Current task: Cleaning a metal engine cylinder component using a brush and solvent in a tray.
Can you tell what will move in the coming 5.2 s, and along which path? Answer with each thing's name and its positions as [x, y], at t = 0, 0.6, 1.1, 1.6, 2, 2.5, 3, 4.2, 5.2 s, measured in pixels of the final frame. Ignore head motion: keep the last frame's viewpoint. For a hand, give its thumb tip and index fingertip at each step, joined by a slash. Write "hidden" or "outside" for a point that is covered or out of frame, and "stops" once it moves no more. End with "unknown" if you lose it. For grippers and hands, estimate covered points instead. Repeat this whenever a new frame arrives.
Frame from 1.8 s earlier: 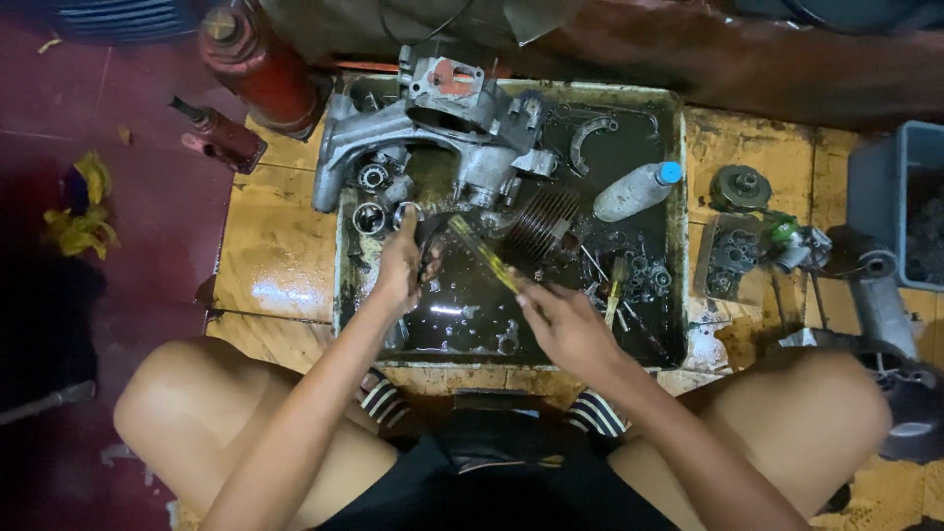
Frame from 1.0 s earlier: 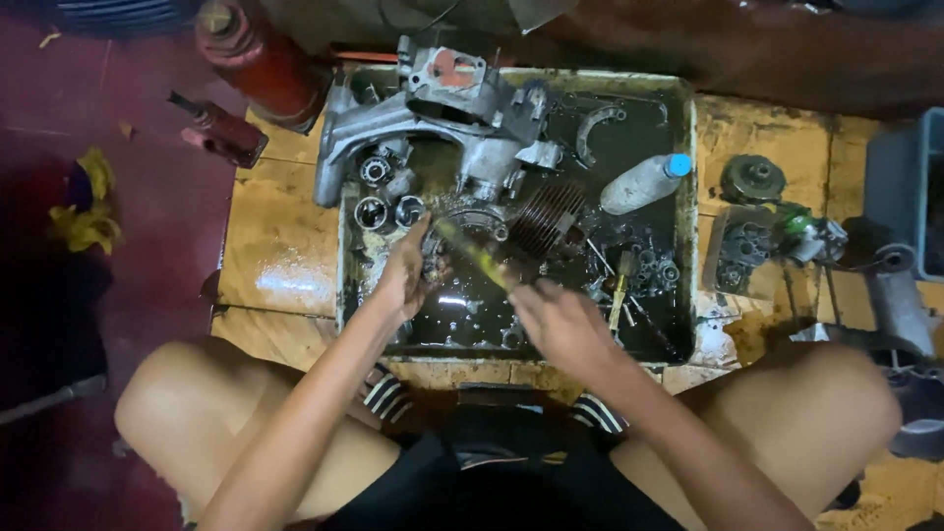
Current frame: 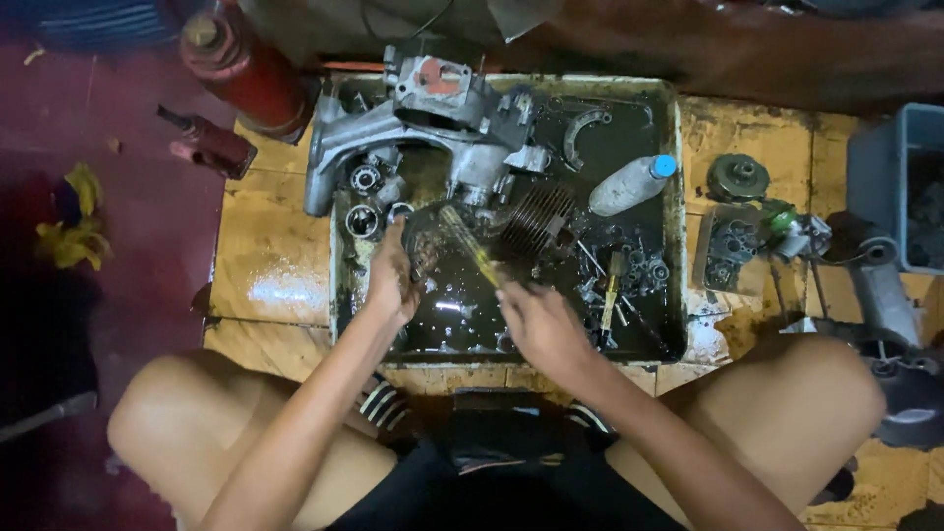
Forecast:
yellow-handled wire brush: [478, 257] [481, 257] [464, 258] [458, 261] [470, 252] [474, 252] [468, 264] [441, 284] [446, 280]
left hand: [398, 213]/[411, 228] [406, 209]/[404, 216] [401, 205]/[406, 214] [407, 199]/[403, 215] [403, 197]/[401, 216] [409, 201]/[417, 220] [355, 189]/[374, 212] [346, 194]/[397, 207] [405, 187]/[392, 205]
right hand: [501, 298]/[496, 295] [498, 299]/[498, 289] [487, 298]/[486, 297] [495, 294]/[496, 307] [497, 289]/[484, 252] [503, 288]/[506, 284] [499, 298]/[503, 298] [480, 323]/[479, 318] [481, 319]/[481, 316]

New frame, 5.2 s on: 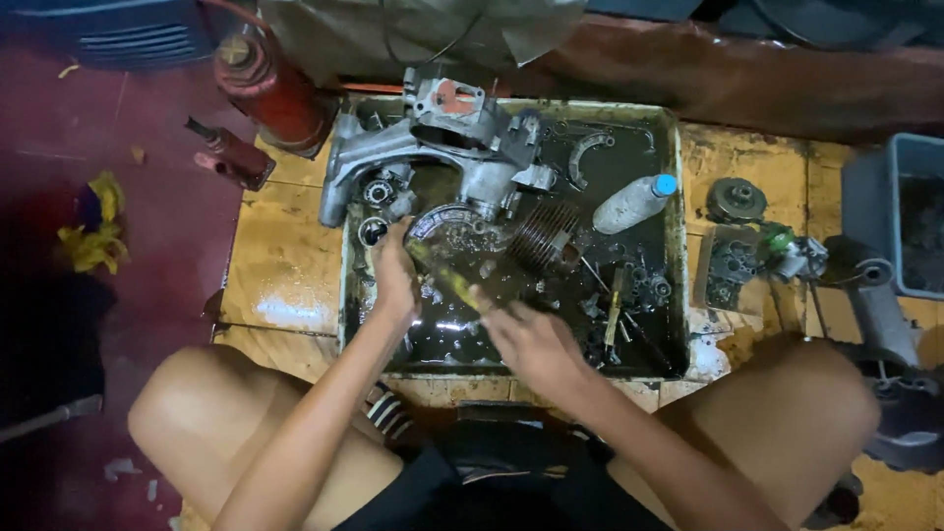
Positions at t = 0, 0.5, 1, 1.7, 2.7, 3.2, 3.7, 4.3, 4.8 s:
yellow-handled wire brush: [454, 282] [492, 244] [490, 245] [491, 245] [503, 255] [521, 242] [520, 241] [490, 259] [510, 239]
curved metal brake shoe: [431, 220] [422, 215] [425, 213] [445, 225] [458, 235] [465, 237] [460, 243] [454, 243] [463, 250]
left hand: [418, 192]/[404, 210] [398, 214]/[402, 207] [397, 215]/[388, 225] [428, 207]/[437, 254] [432, 222]/[444, 265] [442, 225]/[443, 269] [432, 232]/[442, 281] [442, 241]/[451, 271] [483, 280]/[458, 237]
right hand: [488, 320]/[487, 318] [511, 287]/[504, 256] [507, 286]/[502, 293] [520, 293]/[507, 288] [525, 294]/[513, 271] [537, 287]/[529, 277] [535, 279]/[527, 285] [503, 308]/[496, 311] [527, 277]/[514, 273]

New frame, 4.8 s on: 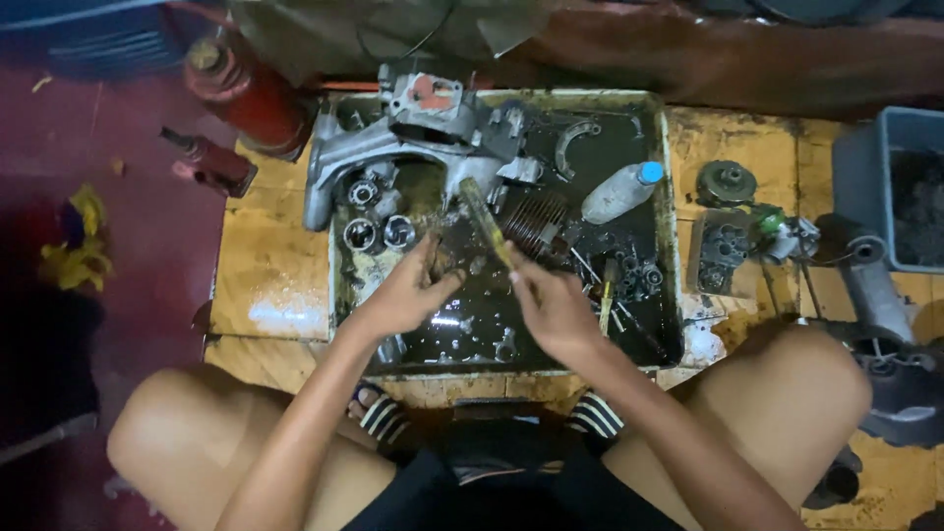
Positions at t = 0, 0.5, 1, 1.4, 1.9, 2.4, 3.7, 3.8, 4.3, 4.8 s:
yellow-handled wire brush: [496, 237] [502, 232] [495, 237] [457, 258] [468, 251] [470, 257] [484, 258] [489, 255] [482, 257] [479, 260]
curved metal brake shoe: [450, 249] [464, 249] [464, 251] [452, 269] [452, 264] [459, 267] [456, 249] [457, 251] [453, 246] [446, 244]
left hand: [470, 280]/[445, 236] [470, 279]/[458, 254] [469, 280]/[464, 279] [486, 302]/[469, 260] [477, 307]/[464, 255] [481, 300]/[470, 255] [473, 286]/[453, 242] [472, 285]/[457, 243] [461, 274]/[465, 258] [450, 275]/[452, 261]
right hand: [514, 276]/[502, 272] [534, 278]/[521, 290] [515, 281]/[511, 297] [490, 302]/[478, 286] [495, 297]/[484, 278] [505, 311]/[501, 304] [506, 287]/[496, 290] [511, 282]/[497, 268] [507, 297]/[493, 287] [511, 301]/[502, 313]

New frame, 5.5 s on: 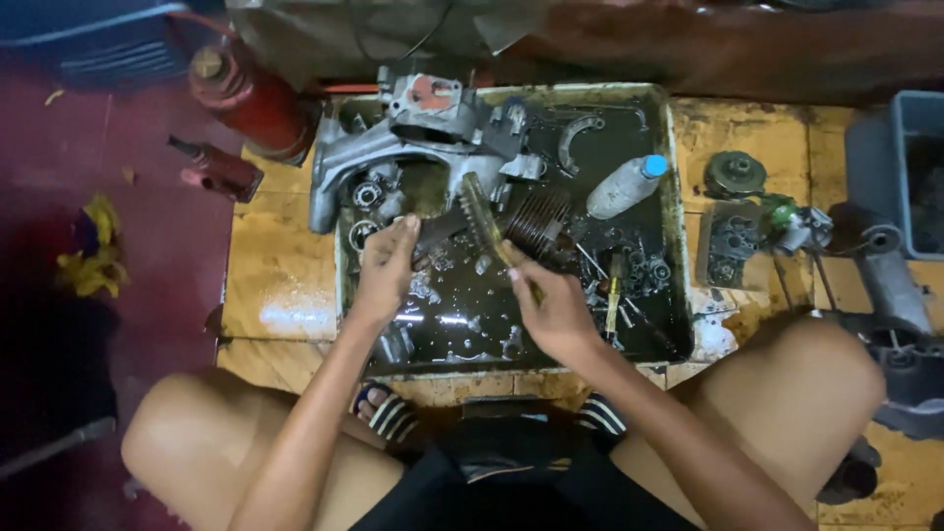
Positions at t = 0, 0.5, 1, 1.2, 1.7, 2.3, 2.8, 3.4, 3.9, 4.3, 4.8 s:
yellow-handled wire brush: [496, 237] [482, 242] [476, 256] [499, 232] [504, 230] [496, 222] [481, 238] [502, 222] [487, 252] [500, 232] [493, 231]
curved metal brake shoe: [438, 230] [430, 233] [445, 236] [450, 223] [453, 230] [439, 231] [441, 239] [449, 226] [435, 250] [439, 221] [423, 215]
left hand: [418, 216]/[423, 263] [412, 217]/[434, 240] [433, 237]/[434, 223] [422, 230]/[434, 223] [418, 231]/[441, 266] [411, 232]/[416, 279] [396, 238]/[434, 266] [453, 240]/[438, 243] [461, 253]/[427, 247] [406, 219]/[406, 261] [390, 197]/[424, 242]
right hand: [513, 280]/[504, 290] [506, 279]/[491, 264] [505, 298]/[495, 289] [517, 275]/[510, 290] [532, 272]/[523, 238] [520, 265]/[508, 243] [499, 277]/[508, 276] [512, 279]/[515, 278] [513, 292]/[510, 292] [526, 282]/[520, 243] [524, 281]/[504, 246]

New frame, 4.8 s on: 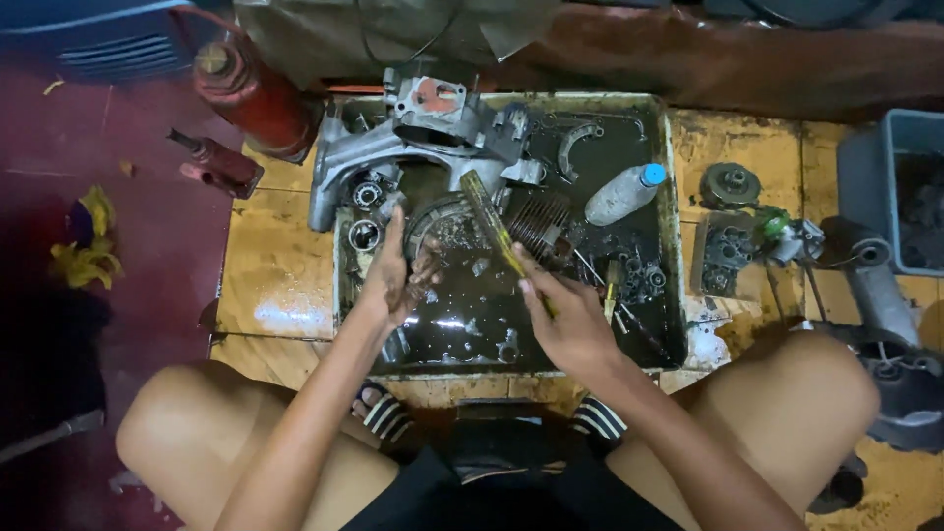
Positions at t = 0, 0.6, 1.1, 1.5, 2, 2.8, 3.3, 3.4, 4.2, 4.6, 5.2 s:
yellow-handled wire brush: [499, 233] [472, 244] [480, 236] [464, 247] [464, 247] [481, 246] [479, 254] [476, 257] [466, 265] [469, 263] [460, 268]
curved metal brake shoe: [429, 215] [425, 200] [421, 201] [419, 196] [419, 198] [420, 227] [422, 235] [424, 229] [435, 216] [427, 215] [430, 223]
left hand: [396, 196]/[429, 242] [388, 201]/[413, 239] [396, 212]/[412, 252] [393, 213]/[409, 252] [391, 209]/[407, 249] [393, 217]/[411, 243] [415, 216]/[413, 235] [402, 225]/[400, 241] [401, 228]/[403, 241] [406, 225]/[406, 239] [399, 225]/[397, 239]
right hand: [527, 284]/[509, 248] [501, 290]/[497, 271] [506, 285]/[504, 274] [492, 295]/[484, 267] [493, 289]/[480, 283] [513, 284]/[505, 266] [504, 290]/[505, 287] [500, 297]/[503, 295] [504, 302]/[497, 303] [504, 306]/[506, 307] [497, 312]/[493, 297]

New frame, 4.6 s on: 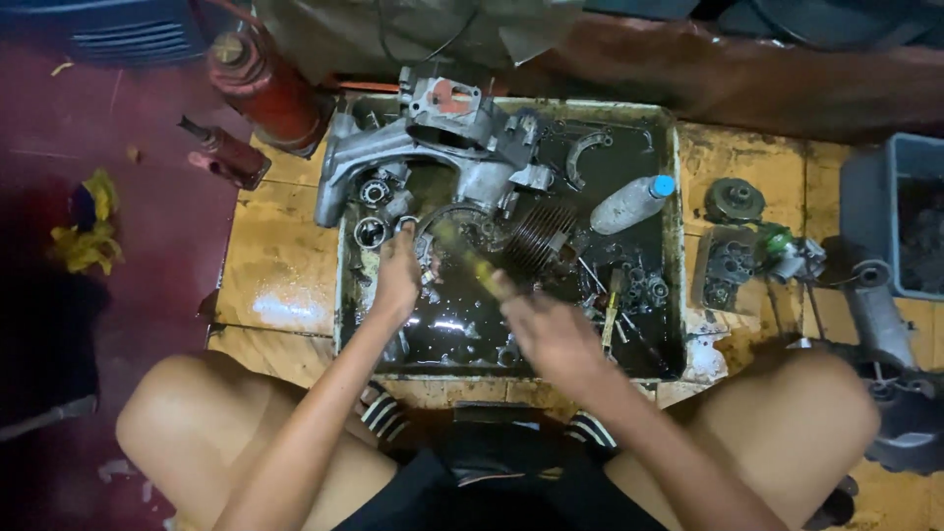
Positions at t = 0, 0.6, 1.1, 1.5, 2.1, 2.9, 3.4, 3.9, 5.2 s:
yellow-handled wire brush: [478, 265] [468, 270] [466, 281] [490, 259] [492, 255] [469, 280] [477, 268] [489, 258] [469, 271]
left hand: [416, 224]/[414, 239] [408, 224]/[405, 238] [410, 220]/[405, 231] [409, 225]/[406, 232] [405, 229]/[404, 232] [406, 219]/[393, 231] [400, 224]/[395, 231] [404, 231]/[400, 233] [400, 213]/[389, 222]
right hand: [511, 310]/[512, 311] [504, 316]/[500, 300] [511, 323]/[491, 312] [507, 301]/[506, 297] [511, 304]/[514, 302] [493, 322]/[489, 322] [487, 314]/[486, 310] [507, 305]/[499, 301] [496, 313]/[496, 329]

